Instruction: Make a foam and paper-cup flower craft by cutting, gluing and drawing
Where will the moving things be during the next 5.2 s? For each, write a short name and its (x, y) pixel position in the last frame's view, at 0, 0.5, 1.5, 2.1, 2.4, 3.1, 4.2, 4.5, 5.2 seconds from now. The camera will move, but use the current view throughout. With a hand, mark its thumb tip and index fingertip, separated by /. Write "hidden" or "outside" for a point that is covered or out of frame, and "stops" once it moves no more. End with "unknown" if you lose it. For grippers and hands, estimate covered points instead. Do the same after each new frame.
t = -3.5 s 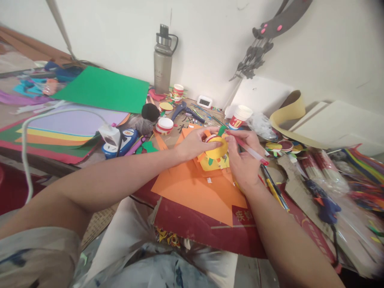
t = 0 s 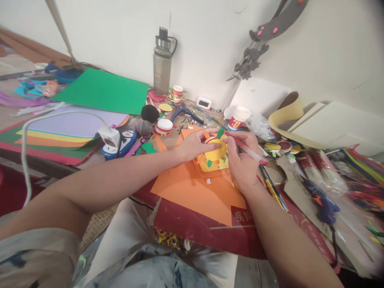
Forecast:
yellow foam and paper-cup flower craft: (215, 147) (215, 146) (215, 147) (214, 147) (214, 147) (215, 147) (214, 146) (210, 140) (199, 123)
red and translucent pen: (248, 151) (249, 150) (248, 151) (247, 151) (247, 151) (249, 151) (251, 150) (253, 149) (222, 149)
left hand: (223, 149)/(224, 133) (224, 150)/(224, 134) (223, 150)/(225, 133) (224, 151)/(225, 134) (224, 151)/(225, 135) (224, 150)/(225, 134) (223, 146)/(222, 133) (217, 137)/(212, 132) (204, 117)/(196, 117)
right hand: (230, 137)/(228, 136) (230, 138)/(228, 136) (228, 138)/(226, 137) (228, 138)/(226, 137) (228, 138)/(226, 136) (231, 137)/(228, 136) (232, 137)/(230, 136) (239, 134)/(236, 131) (223, 149)/(213, 141)

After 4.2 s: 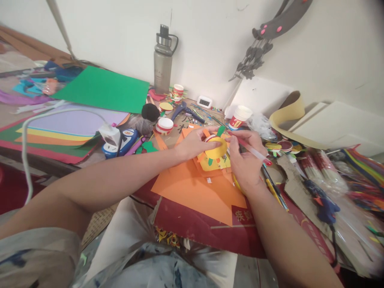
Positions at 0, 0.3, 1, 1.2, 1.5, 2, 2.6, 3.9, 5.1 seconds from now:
yellow foam and paper-cup flower craft: (215, 146) (211, 139) (200, 122) (202, 124) (203, 128) (211, 138) (210, 133) (203, 126) (206, 126)
red and translucent pen: (252, 150) (254, 148) (222, 149) (220, 149) hidden hidden hidden hidden hidden
left hand: (224, 146)/(223, 133) (218, 136)/(213, 131) (205, 116)/(197, 116) (207, 118)/(200, 118) (210, 122)/(201, 123) (219, 137)/(209, 132) (218, 135)/(210, 132) (205, 120)/(205, 123) (212, 128)/(206, 126)
right hand: (233, 136)/(231, 135) (241, 134)/(237, 130) (223, 149)/(214, 140) (220, 151)/(211, 144) (220, 149)/(210, 148) (211, 139)/(215, 140) (218, 134)/(219, 138) (221, 151)/(215, 148) (217, 147)/(215, 149)

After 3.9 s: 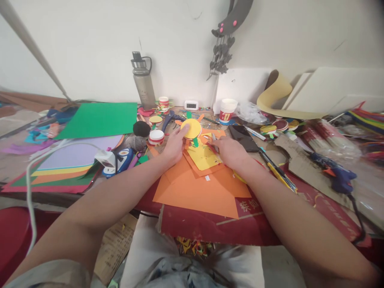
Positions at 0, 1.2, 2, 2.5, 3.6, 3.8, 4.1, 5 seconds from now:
yellow foam and paper-cup flower craft: (191, 129) (192, 129) (192, 129) (189, 126) (173, 114) (172, 113) (174, 114) (179, 118)
left hand: (191, 123)/(192, 126) (198, 130)/(193, 128) (197, 129)/(194, 128) (193, 125)/(190, 125) (175, 111)/(171, 118) (173, 109)/(169, 115) (175, 111)/(171, 118) (181, 115)/(179, 118)
right hand: (216, 148)/(210, 146) (211, 145)/(211, 148) (213, 148)/(212, 148) (208, 144)/(205, 143) (202, 137)/(198, 139) (198, 141)/(195, 142) (197, 146)/(193, 145) (206, 157)/(202, 158)

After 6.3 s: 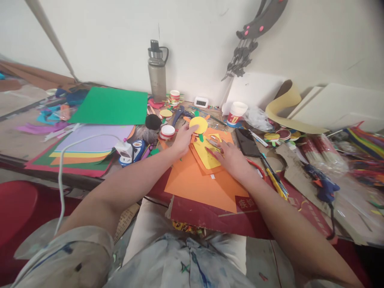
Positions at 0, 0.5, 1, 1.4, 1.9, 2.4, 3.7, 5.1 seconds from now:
yellow foam and paper-cup flower craft: (198, 126) (196, 124) (197, 123) (200, 121) (204, 124) (199, 122) (208, 130) (211, 134)
light gray marker pen: hidden hidden (223, 143) (223, 147) (226, 150) (230, 149) (241, 143) (233, 141)
left hand: (202, 124)/(197, 126) (198, 123)/(196, 124) (201, 127)/(197, 122) (205, 129)/(199, 124) (207, 125)/(203, 124) (200, 122)/(197, 122) (210, 132)/(204, 130) (213, 134)/(207, 134)
right hand: (216, 153)/(216, 148) (212, 149)/(211, 148) (225, 147)/(223, 142) (224, 151)/(223, 148) (225, 143)/(223, 145) (232, 140)/(228, 141) (234, 138)/(235, 132) (222, 137)/(222, 131)

